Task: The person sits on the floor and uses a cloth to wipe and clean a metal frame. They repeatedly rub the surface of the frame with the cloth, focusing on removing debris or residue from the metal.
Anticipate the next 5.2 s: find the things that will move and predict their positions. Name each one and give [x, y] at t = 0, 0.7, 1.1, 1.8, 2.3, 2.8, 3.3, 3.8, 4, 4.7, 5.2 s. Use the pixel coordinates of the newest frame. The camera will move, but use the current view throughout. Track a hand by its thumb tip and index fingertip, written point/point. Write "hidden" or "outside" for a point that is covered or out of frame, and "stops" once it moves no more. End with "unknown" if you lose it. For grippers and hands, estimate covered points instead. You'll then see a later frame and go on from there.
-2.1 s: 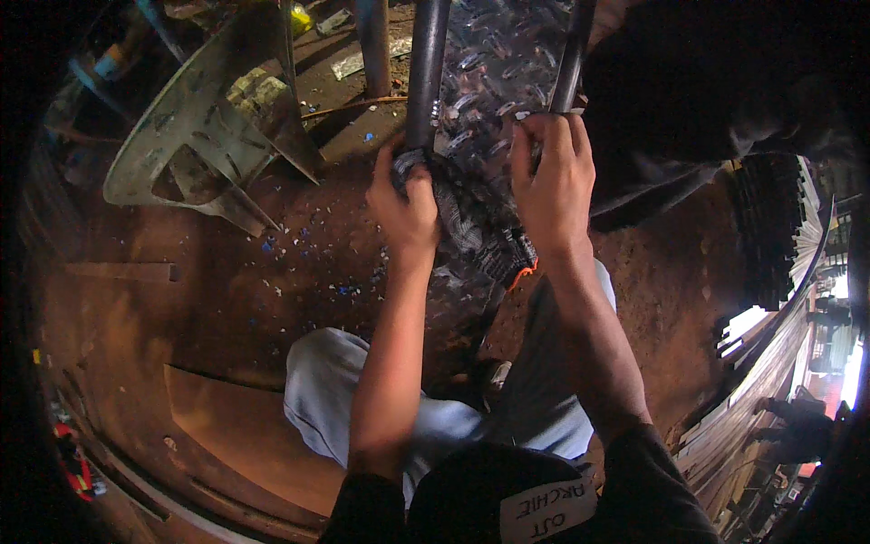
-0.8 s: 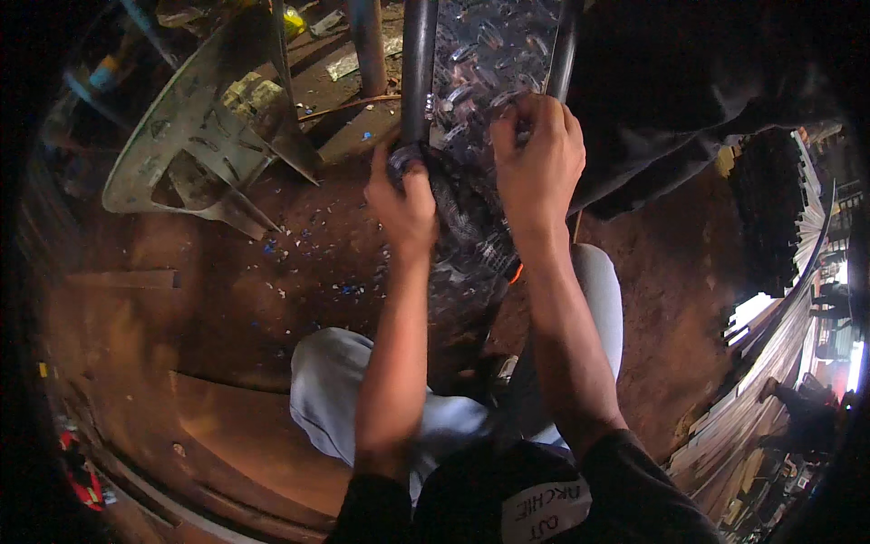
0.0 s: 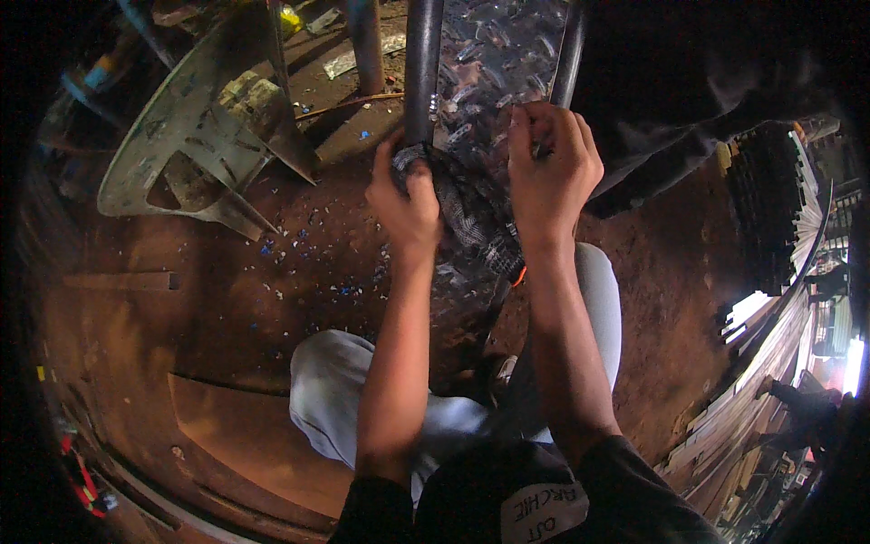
left hand: [416, 159]/[401, 128] [418, 158]/[405, 130] [419, 160]/[409, 131] [430, 157]/[413, 127] [427, 159]/[413, 130] [430, 162]/[410, 128] [428, 159]/[417, 133] [420, 161]/[403, 130] [417, 162]/[402, 132] [409, 167]/[397, 137] [404, 167]/[385, 141]
right hand: [515, 119]/[531, 114] [520, 116]/[533, 104] [523, 112]/[538, 115] [531, 121]/[546, 108] [526, 108]/[540, 109] [527, 106]/[544, 113] [562, 116]/[547, 95] [547, 126]/[525, 105] [540, 128]/[519, 105] [559, 111]/[527, 104] [558, 111]/[529, 97]

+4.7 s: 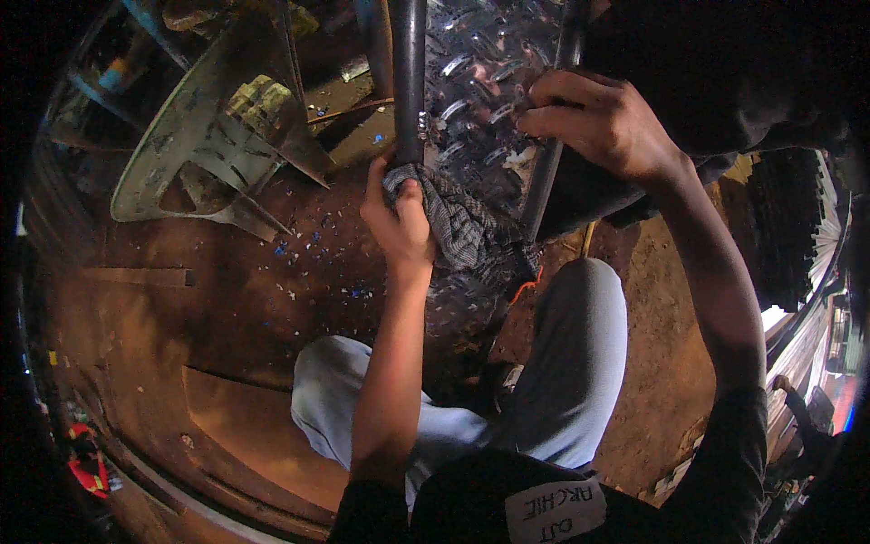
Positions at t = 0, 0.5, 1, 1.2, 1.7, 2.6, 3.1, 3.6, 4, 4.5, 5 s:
right hand: [560, 123]/[524, 116] [559, 123]/[527, 109] [549, 128]/[531, 116] [555, 147]/[542, 133] [535, 165]/[516, 141] [539, 166]/[522, 139] [539, 184]/[530, 168] [526, 175]/[517, 155] [530, 172]/[519, 160] [532, 177]/[518, 155] [531, 174]/[524, 151]

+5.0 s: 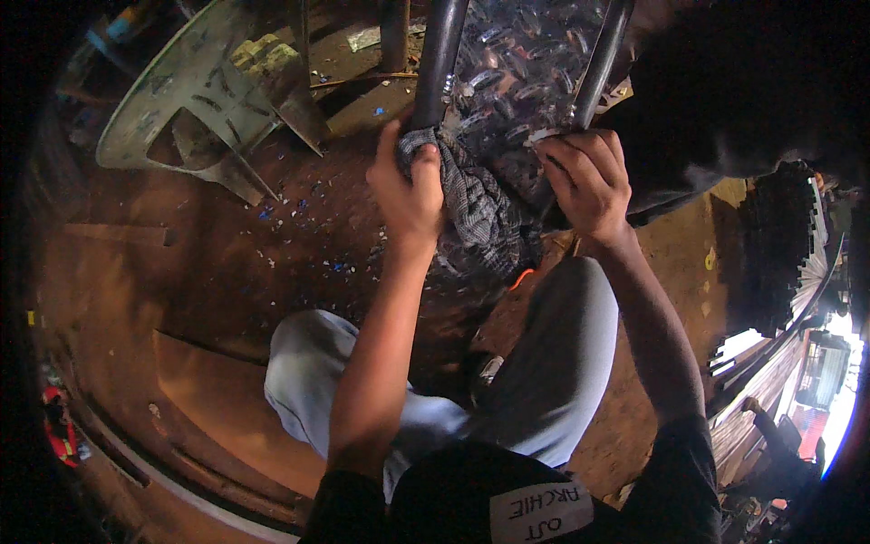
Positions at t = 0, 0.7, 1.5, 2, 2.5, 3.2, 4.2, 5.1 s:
right hand: [546, 160]/[545, 134] [550, 160]/[548, 135] [554, 158]/[550, 133] [563, 149]/[568, 129] [551, 173]/[562, 155] [546, 174]/[559, 169] [536, 151]/[556, 159] [535, 155]/[557, 164]

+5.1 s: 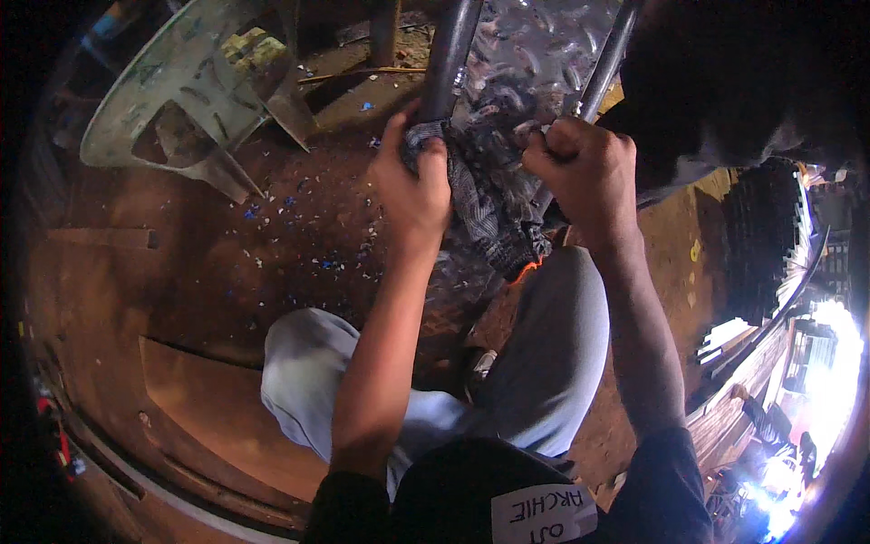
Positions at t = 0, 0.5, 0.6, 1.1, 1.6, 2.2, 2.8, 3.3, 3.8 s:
left hand: [430, 140]/[420, 107] [435, 132]/[422, 100] [433, 130]/[420, 100] [436, 132]/[422, 104] [438, 133]/[424, 98] [438, 129]/[419, 102] [443, 125]/[424, 97] stops
right hand: [538, 143]/[559, 152] [540, 133]/[559, 145] [542, 138]/[560, 151] [535, 136]/[554, 145] [543, 136]/[566, 148] [545, 136]/[556, 128] [539, 131]/[551, 130] [551, 136]/[567, 132] [542, 129]/[552, 129]

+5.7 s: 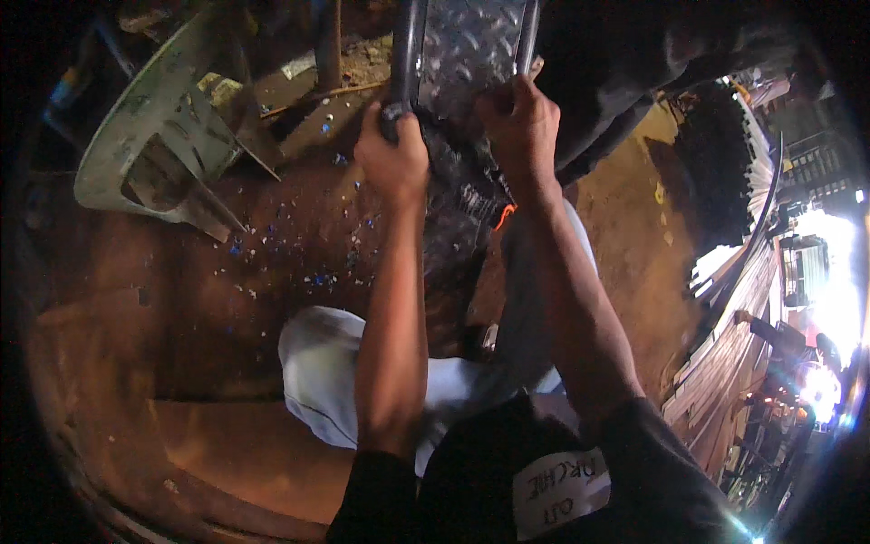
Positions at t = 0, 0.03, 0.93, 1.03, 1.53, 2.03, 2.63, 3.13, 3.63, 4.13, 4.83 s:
right hand: [487, 101]/[498, 95] [487, 100]/[498, 94] [483, 96]/[511, 87] [483, 95]/[510, 87] [500, 93]/[512, 87] [484, 93]/[513, 86] [487, 92]/[519, 91] [493, 85]/[512, 84] [490, 79]/[509, 78] [480, 76]/[508, 76] [500, 101]/[490, 83]

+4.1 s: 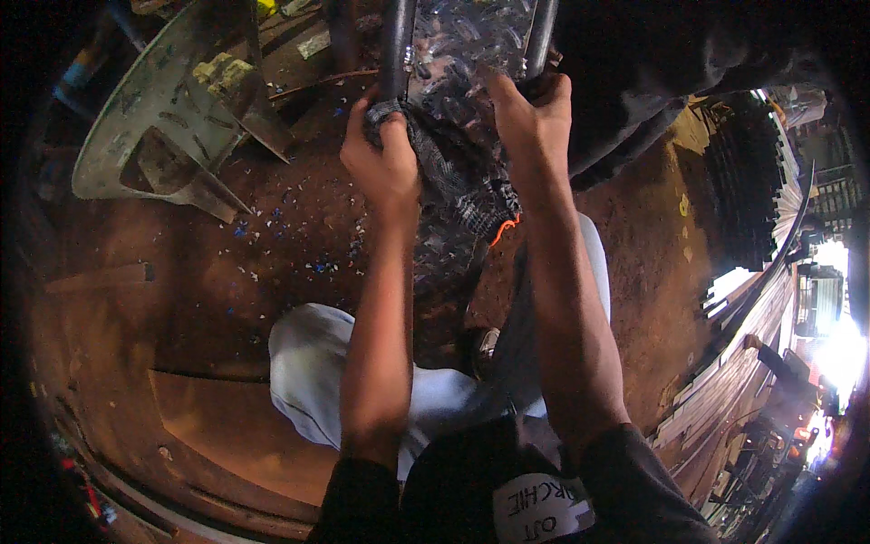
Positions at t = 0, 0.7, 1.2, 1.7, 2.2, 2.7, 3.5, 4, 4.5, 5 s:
right hand: [489, 75]/[523, 77] [510, 106]/[497, 85] [512, 112]/[497, 91] [508, 103]/[498, 87] [517, 109]/[499, 93] [504, 103]/[483, 86] [520, 102]/[488, 96] [518, 95]/[493, 88] [521, 102]/[493, 95] [526, 100]/[504, 93]

